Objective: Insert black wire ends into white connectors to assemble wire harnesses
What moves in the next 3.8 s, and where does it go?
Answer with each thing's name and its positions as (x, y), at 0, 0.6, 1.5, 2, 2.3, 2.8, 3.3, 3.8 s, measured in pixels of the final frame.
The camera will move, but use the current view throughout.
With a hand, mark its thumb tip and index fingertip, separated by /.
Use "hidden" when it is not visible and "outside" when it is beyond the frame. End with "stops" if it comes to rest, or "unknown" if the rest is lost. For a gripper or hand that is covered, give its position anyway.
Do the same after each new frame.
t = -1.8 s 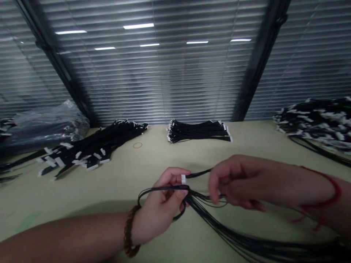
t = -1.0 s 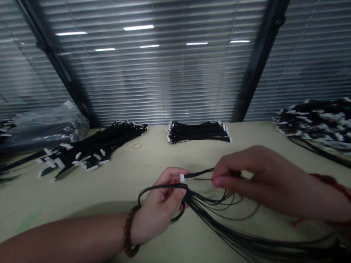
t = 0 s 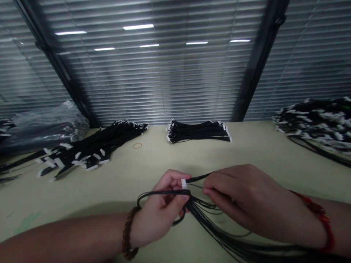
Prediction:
bundle of black wires: (192, 203) (195, 212) (192, 199) (193, 200) (194, 200) (193, 201) (196, 208) (196, 210)
small white connector: (184, 183) (189, 192) (184, 180) (184, 179) (185, 180) (185, 182) (188, 189) (189, 190)
left hand: (192, 192)/(189, 181) (198, 201)/(195, 192) (192, 187)/(190, 179) (192, 187)/(190, 179) (193, 187)/(191, 179) (192, 190)/(187, 182) (194, 197)/(189, 191) (194, 199)/(190, 192)
right hand: (210, 188)/(214, 198) (206, 191)/(214, 204) (202, 204)/(208, 216) (279, 189)/(314, 246) unknown

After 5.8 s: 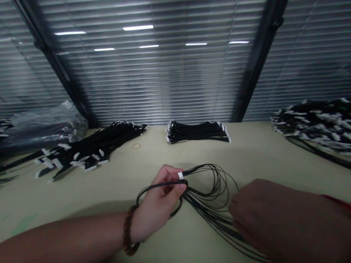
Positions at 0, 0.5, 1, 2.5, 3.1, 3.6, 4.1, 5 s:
bundle of black wires: (190, 196) (189, 194) (190, 198) (191, 198) (193, 207) (195, 212) (194, 204) (189, 196)
small white connector: (180, 175) (181, 175) (181, 178) (182, 179) (185, 188) (187, 192) (185, 185) (181, 176)
left hand: (186, 182)/(182, 178) (185, 183)/(182, 178) (186, 186)/(182, 179) (188, 188)/(183, 180) (191, 200)/(186, 189) (191, 202)/(187, 191) (191, 195)/(186, 189) (187, 184)/(182, 179)

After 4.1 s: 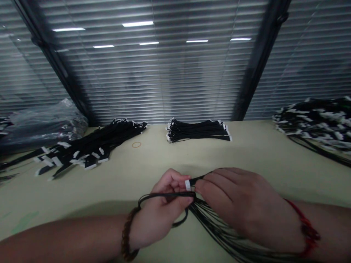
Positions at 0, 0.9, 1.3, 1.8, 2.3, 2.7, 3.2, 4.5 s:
bundle of black wires: (196, 205) (191, 195) (191, 195) (192, 195) (193, 198) (194, 201) (194, 201) (198, 212)
small white connector: (188, 185) (183, 175) (183, 176) (183, 175) (184, 177) (186, 181) (185, 181) (192, 194)
left hand: (193, 195)/(188, 188) (189, 183)/(184, 178) (189, 184)/(184, 179) (189, 183)/(185, 178) (190, 186)/(186, 180) (191, 191)/(186, 183) (190, 192)/(186, 184) (196, 204)/(193, 192)
right hand: (205, 197)/(202, 196) (203, 201)/(207, 210) (203, 201)/(203, 207) (258, 177)/(276, 209) (314, 86)/(296, 134) (214, 185)/(217, 191) (214, 188)/(224, 197) (206, 195)/(209, 204)

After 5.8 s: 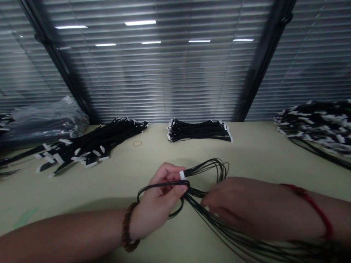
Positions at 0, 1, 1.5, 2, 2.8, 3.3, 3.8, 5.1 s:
bundle of black wires: (191, 195) (191, 195) (192, 195) (193, 196) (194, 200) (196, 204) (193, 192) (191, 192)
small white connector: (182, 175) (182, 176) (183, 175) (183, 176) (185, 182) (188, 186) (183, 173) (183, 173)
left hand: (188, 184)/(183, 177) (188, 184)/(184, 175) (190, 184)/(185, 177) (188, 186)/(185, 176) (189, 192)/(186, 180) (192, 197)/(190, 184) (189, 180)/(185, 176) (189, 179)/(185, 174)
right hand: (215, 204)/(223, 218) (205, 202)/(204, 210) unknown

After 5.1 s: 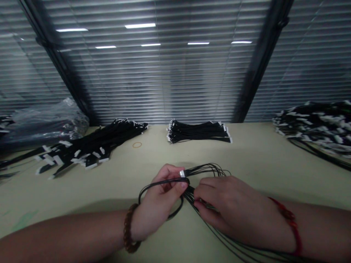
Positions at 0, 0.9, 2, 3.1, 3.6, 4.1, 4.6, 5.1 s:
bundle of black wires: (190, 194) (193, 195) (195, 203) (191, 198) (188, 193) stops
small white connector: (182, 174) (183, 175) (186, 186) (184, 177) (179, 173) (177, 177) (179, 176) (180, 173)
left hand: (188, 181)/(184, 175) (189, 184)/(185, 179) (190, 194)/(186, 185) (191, 185)/(185, 182) (186, 180)/(182, 176) (183, 185)/(176, 178) (185, 185)/(179, 178) (184, 181)/(180, 177)
right hand: (201, 199)/(200, 205) (311, 92)/(321, 130) (209, 191)/(212, 198) (198, 165)/(198, 152) (232, 214)/(232, 225) (195, 199)/(202, 211) (201, 198)/(202, 207) (262, 181)/(277, 212)

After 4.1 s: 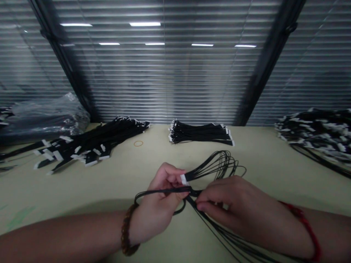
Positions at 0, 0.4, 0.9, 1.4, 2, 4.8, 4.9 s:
bundle of black wires: (192, 197) (195, 196) (196, 195) (196, 196) (199, 204) (196, 195) (196, 195)
small white connector: (183, 179) (186, 179) (185, 176) (186, 177) (188, 185) (185, 174) (185, 175)
left hand: (189, 188)/(182, 180) (191, 188)/(186, 180) (190, 184)/(186, 179) (191, 185)/(187, 179) (192, 194)/(188, 184) (191, 182)/(186, 177) (192, 183)/(186, 178)
right hand: (201, 203)/(207, 216) (207, 202)/(208, 211) (281, 189)/(298, 224) unknown

